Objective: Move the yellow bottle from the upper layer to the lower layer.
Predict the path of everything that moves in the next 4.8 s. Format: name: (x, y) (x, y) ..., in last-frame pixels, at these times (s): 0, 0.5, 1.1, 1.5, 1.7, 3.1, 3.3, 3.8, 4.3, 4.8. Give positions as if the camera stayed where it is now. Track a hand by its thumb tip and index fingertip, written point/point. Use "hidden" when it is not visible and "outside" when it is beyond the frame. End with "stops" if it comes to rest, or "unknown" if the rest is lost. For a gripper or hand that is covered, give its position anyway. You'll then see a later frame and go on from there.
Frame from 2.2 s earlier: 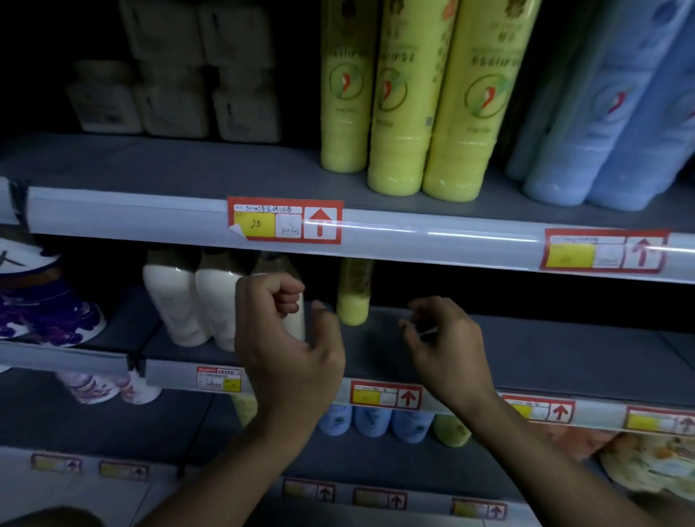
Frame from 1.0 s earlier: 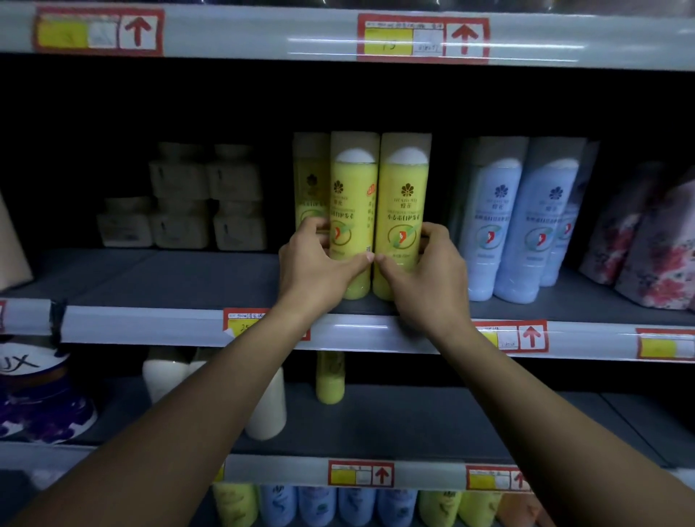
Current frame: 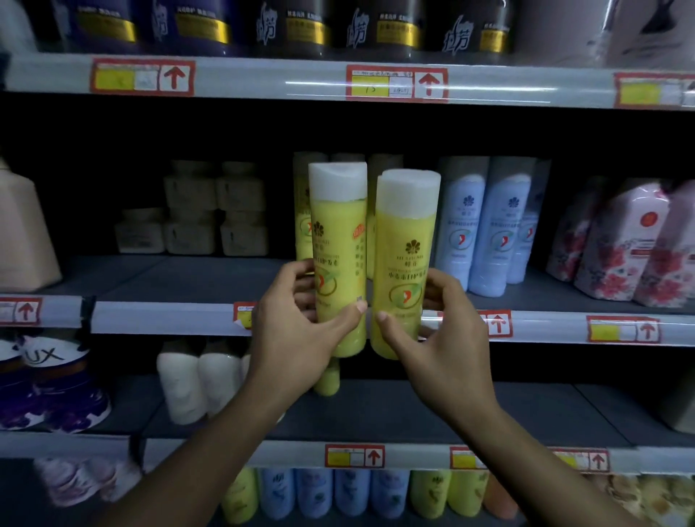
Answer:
yellow bottle with white cap: (339, 259) (338, 358) (338, 391) (341, 370) (347, 368) (355, 355) stops
yellow bottle with white cap: (403, 263) (398, 364) (377, 393) (377, 373) (382, 372) (385, 360) stops
left hand: (359, 304)/(323, 262) (356, 404)/(329, 361) (354, 424)/(330, 392) (356, 395)/(333, 371) (361, 393)/(340, 370) (363, 386)/(340, 374) (363, 384)/(341, 373) (363, 377)/(349, 375) (361, 377)/(352, 376) (372, 380)/(363, 385)
right hand: (384, 314)/(413, 277) (382, 411)/(400, 364) (369, 435)/(381, 394) (369, 402)/(384, 366) (373, 397)/(389, 368) (374, 389)/(397, 377) (377, 388)/(399, 374) (378, 379)/(400, 371) stops

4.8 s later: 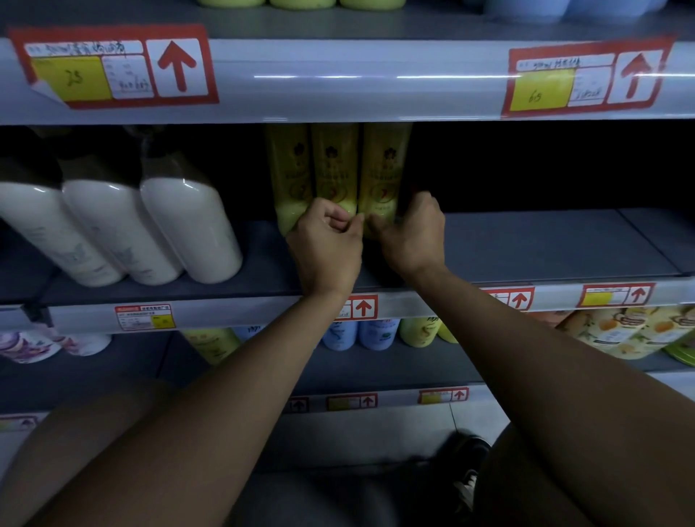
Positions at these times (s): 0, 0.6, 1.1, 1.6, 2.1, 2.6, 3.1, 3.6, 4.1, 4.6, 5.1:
yellow bottle with white cap: (336, 169) (336, 168) (329, 189) (329, 189) (329, 189) (329, 189) (329, 189) (329, 189) (329, 189) (329, 189) hidden
yellow bottle with white cap: (231, 3) (231, 3) (231, 3) (231, 3) (231, 3) (231, 3) outside outside outside outside (264, 197)
yellow bottle with white cap: (372, 4) (372, 4) (372, 4) (372, 4) (372, 4) (372, 4) outside outside outside outside (359, 197)
left hand: (359, 216)/(347, 223) (359, 220)/(349, 228) (337, 241)/(319, 254) (293, 279)/(283, 303) outside outside outside outside outside outside (303, 293)/(241, 219)
right hand: (369, 212)/(401, 206) (373, 212)/(398, 207) (374, 231)/(400, 211) (377, 263)/(385, 234) outside outside outside outside outside (306, 36)/outside (321, 290)/(362, 207)

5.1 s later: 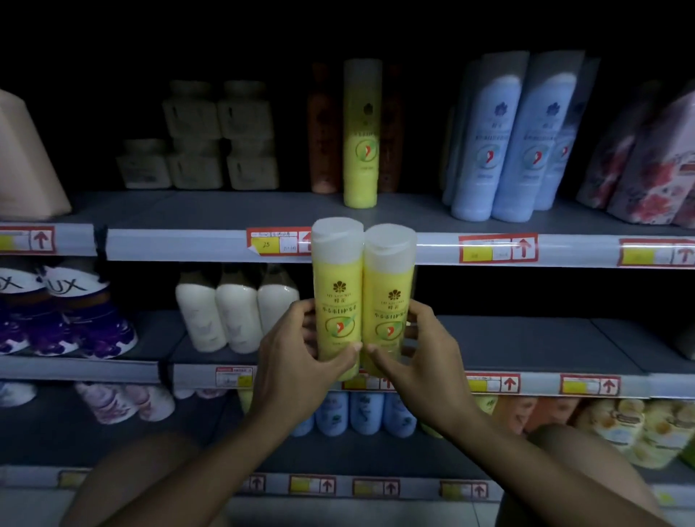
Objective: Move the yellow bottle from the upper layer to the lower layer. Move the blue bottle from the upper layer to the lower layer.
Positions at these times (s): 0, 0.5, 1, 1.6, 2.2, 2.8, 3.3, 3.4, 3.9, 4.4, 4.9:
yellow bottle with white cap: (339, 298) (347, 319) (342, 305) (337, 299) (338, 297) (338, 298) (338, 299) (337, 300) (343, 303) stops
yellow bottle with white cap: (388, 300) (385, 318) (377, 304) (370, 299) (371, 296) (370, 298) (370, 301) (370, 301) (376, 303) stops
left hand: (359, 347)/(331, 308) (359, 360)/(336, 329) (359, 333)/(332, 314) (351, 329)/(325, 313) (349, 326)/(325, 311) (350, 325)/(326, 308) (350, 326)/(325, 307) (350, 327)/(325, 305) (338, 351)/(333, 337) (357, 306)/(352, 291) (373, 206)/(361, 186)
right hand: (368, 346)/(390, 305) (367, 355)/(389, 325) (363, 333)/(386, 311) (358, 333)/(383, 307) (362, 333)/(386, 305) (361, 333)/(385, 305) (363, 333)/(385, 303) (363, 333)/(386, 303) (389, 338)/(400, 320) (443, 313)/(449, 297) (487, 232)/(500, 206)

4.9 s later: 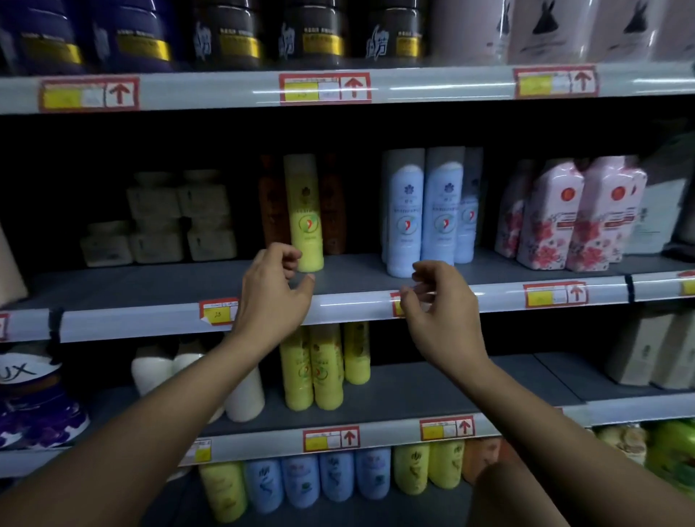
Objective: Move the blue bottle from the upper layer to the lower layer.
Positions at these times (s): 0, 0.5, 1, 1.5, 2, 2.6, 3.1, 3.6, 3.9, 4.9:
yellow bottle with white cap: (304, 212) (304, 212) (302, 210) (303, 214) (319, 206) (360, 308) (372, 379) (365, 359) (365, 356) (356, 351)
blue bottle with white cap: (442, 209) (442, 209) (447, 206) (469, 193) (511, 199) (489, 307) (466, 370) (446, 355) (437, 352) (426, 342)
left hand: (310, 274)/(299, 257) (315, 246)/(281, 222) (321, 237)/(295, 228) (322, 242)/(288, 222) (336, 250)/(299, 217) (380, 352)/(346, 315) (392, 410)/(369, 393) (384, 379)/(368, 375) (383, 383)/(352, 366) (374, 378)/(354, 398)
right hand: (407, 289)/(416, 266) (425, 250)/(460, 224) (424, 242)/(445, 225) (435, 230)/(458, 214) (467, 246)/(495, 225) (457, 353)/(484, 326) (447, 411)/(469, 383) (432, 386)/(451, 368) (421, 382)/(442, 365) (414, 367)/(435, 355)

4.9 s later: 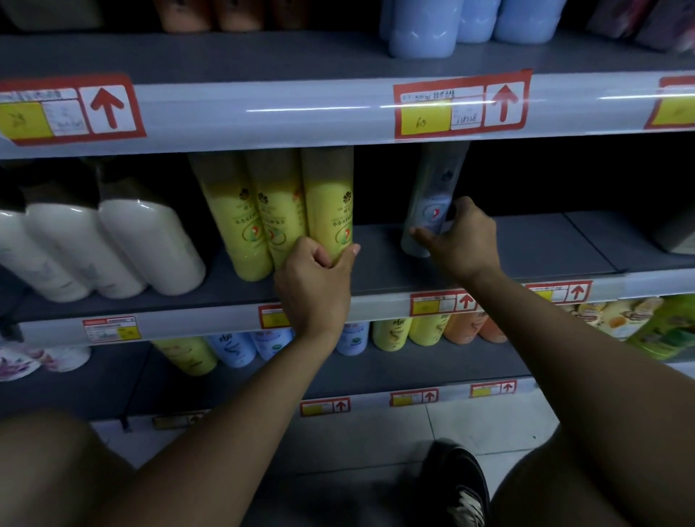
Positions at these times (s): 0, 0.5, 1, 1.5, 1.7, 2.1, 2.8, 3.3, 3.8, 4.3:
blue bottle with white cap: (426, 27) (426, 27) (426, 27) (426, 27) (426, 27) (426, 27) (426, 27) (426, 27) (426, 27) outside
left hand: (355, 245)/(325, 271) (355, 240)/(334, 269) (354, 240)/(334, 268) (354, 245)/(333, 275) (352, 257)/(329, 288) (346, 249)/(321, 278) (384, 227)/(360, 268) (435, 100)/(410, 130) outside outside
right hand: (412, 229)/(443, 214) (408, 220)/(438, 211) (404, 215)/(433, 210) (404, 210)/(432, 219) (409, 218)/(438, 216) (433, 227)/(446, 219) (448, 218)/(453, 213) (531, 210)/(523, 207) (629, 77)/(629, 62) outside

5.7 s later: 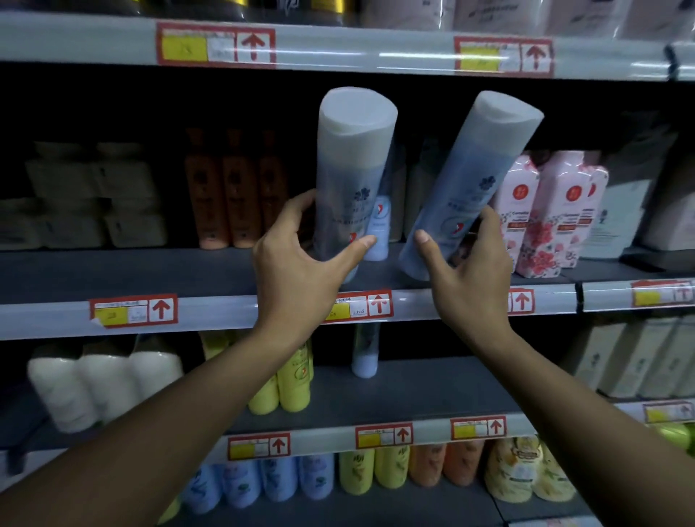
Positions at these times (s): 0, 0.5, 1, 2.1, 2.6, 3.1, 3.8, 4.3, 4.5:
blue bottle with white cap: (350, 185) (360, 269) (383, 359) (370, 352) (367, 347) (367, 346) (364, 341) stops
blue bottle with white cap: (469, 185) (486, 281) (468, 353) (428, 352) (419, 343) (416, 339) (399, 330) stops
left hand: (368, 234)/(326, 196) (390, 326)/(349, 283) (404, 409)/(369, 362) (389, 375)/(360, 360) (391, 371)/(357, 354) (379, 379)/(356, 358) (375, 373)/(351, 353) stops
right hand: (423, 230)/(459, 207) (448, 326)/(480, 298) (441, 398)/(470, 364) (410, 380)/(433, 362) (402, 370)/(426, 355) (404, 371)/(425, 355) (392, 355)/(409, 353) (387, 352)/(401, 354) (387, 351)/(401, 355)

